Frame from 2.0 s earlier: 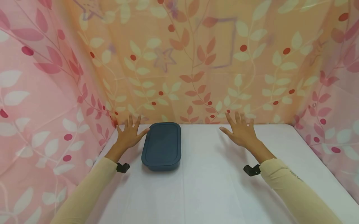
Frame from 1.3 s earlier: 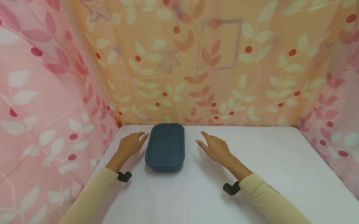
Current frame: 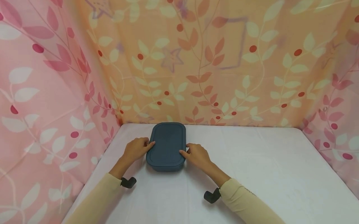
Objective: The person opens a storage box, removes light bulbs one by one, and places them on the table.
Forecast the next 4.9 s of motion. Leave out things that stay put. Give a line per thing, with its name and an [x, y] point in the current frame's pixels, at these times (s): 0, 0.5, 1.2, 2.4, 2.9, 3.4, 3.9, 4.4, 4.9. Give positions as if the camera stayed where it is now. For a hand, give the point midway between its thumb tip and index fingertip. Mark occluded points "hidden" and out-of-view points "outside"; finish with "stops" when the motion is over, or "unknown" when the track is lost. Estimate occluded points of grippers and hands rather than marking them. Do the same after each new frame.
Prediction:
dark blue box lid: [167, 144] [167, 145] [167, 144] [171, 144] [181, 147] [189, 154] [195, 161] [203, 165] [209, 171]
left hand: [149, 147] [149, 146] [149, 147] [153, 146] [161, 149] [168, 156] [175, 163] [183, 170] [187, 177]
right hand: [182, 151] [183, 151] [184, 153] [189, 153] [201, 159] [209, 165] [217, 175] [225, 178] [232, 185]

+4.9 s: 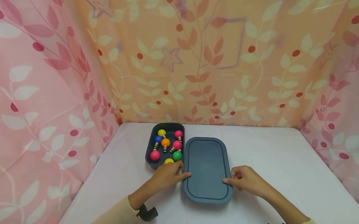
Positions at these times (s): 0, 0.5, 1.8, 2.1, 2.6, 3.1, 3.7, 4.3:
dark blue box lid: [207, 169] [209, 174] [204, 177] stops
left hand: [186, 176] [189, 181] [185, 184] [185, 185] [179, 183] [161, 161] [143, 142] [147, 142]
right hand: [229, 184] [232, 188] [226, 188] [225, 189] [225, 188] [224, 180] [209, 167] [202, 166]

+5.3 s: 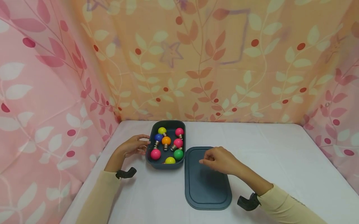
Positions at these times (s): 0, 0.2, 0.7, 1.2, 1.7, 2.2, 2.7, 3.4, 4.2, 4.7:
pink light bulb: [155, 154] [155, 154] [155, 154] [155, 154] [155, 154] [155, 154] [155, 154] [154, 156] [157, 154] [163, 152]
right hand: [202, 166] [202, 166] [198, 166] [189, 161] [175, 152] [162, 151] [155, 155] [152, 156] [154, 156] [160, 153]

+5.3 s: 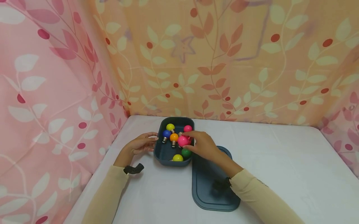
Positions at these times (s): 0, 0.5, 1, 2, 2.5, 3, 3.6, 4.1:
pink light bulb: [183, 141] [193, 135] [199, 131] [198, 127] [198, 128] [198, 128] [199, 129] [205, 127]
right hand: [182, 142] [193, 136] [200, 132] [199, 128] [200, 129] [200, 129] [203, 130] [205, 131]

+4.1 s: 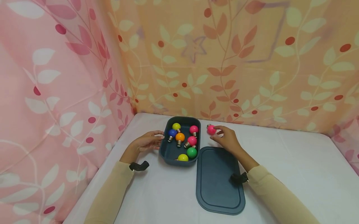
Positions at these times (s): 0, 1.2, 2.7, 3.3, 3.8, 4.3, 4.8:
yellow light bulb: [183, 158] [183, 158] [182, 157] [181, 153] [186, 148] [192, 145] [199, 143]
right hand: [211, 133] [186, 151] [180, 160] [179, 155] [185, 149] [192, 147] [199, 144]

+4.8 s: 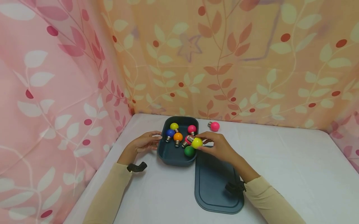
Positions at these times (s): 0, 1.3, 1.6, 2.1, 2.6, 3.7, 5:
yellow light bulb: [196, 142] [216, 130] [219, 129] [223, 129] stops
right hand: [196, 144] [217, 130] [220, 130] [224, 129] [228, 129] [229, 129] [218, 127]

